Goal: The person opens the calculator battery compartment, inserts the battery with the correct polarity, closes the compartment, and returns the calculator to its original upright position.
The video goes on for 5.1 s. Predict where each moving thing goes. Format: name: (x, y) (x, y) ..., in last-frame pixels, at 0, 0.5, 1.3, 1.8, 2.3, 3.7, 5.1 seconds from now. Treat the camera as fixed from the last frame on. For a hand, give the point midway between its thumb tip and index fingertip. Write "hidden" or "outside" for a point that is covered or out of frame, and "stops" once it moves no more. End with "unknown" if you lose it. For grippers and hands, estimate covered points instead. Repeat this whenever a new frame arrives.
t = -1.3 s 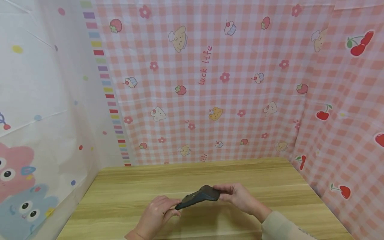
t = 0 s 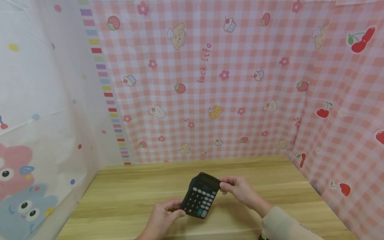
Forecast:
black desktop calculator: (200, 195) (203, 196) (204, 196) (207, 195) (207, 197) (201, 195) (202, 184)
left hand: (186, 204) (190, 205) (191, 205) (192, 201) (194, 201) (187, 201) (188, 188)
right hand: (216, 180) (216, 175) (216, 174) (215, 172) (215, 174) (214, 189) (214, 186)

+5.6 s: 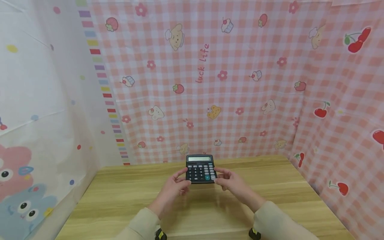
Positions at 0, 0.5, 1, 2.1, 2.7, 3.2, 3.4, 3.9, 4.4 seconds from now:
black desktop calculator: (201, 169) (202, 159) (201, 162) (199, 170) stops
left hand: (189, 172) (190, 162) (190, 165) (189, 173) (188, 172) (185, 171) stops
right hand: (212, 171) (212, 161) (211, 164) (209, 171) (207, 172) (210, 171) (211, 170) stops

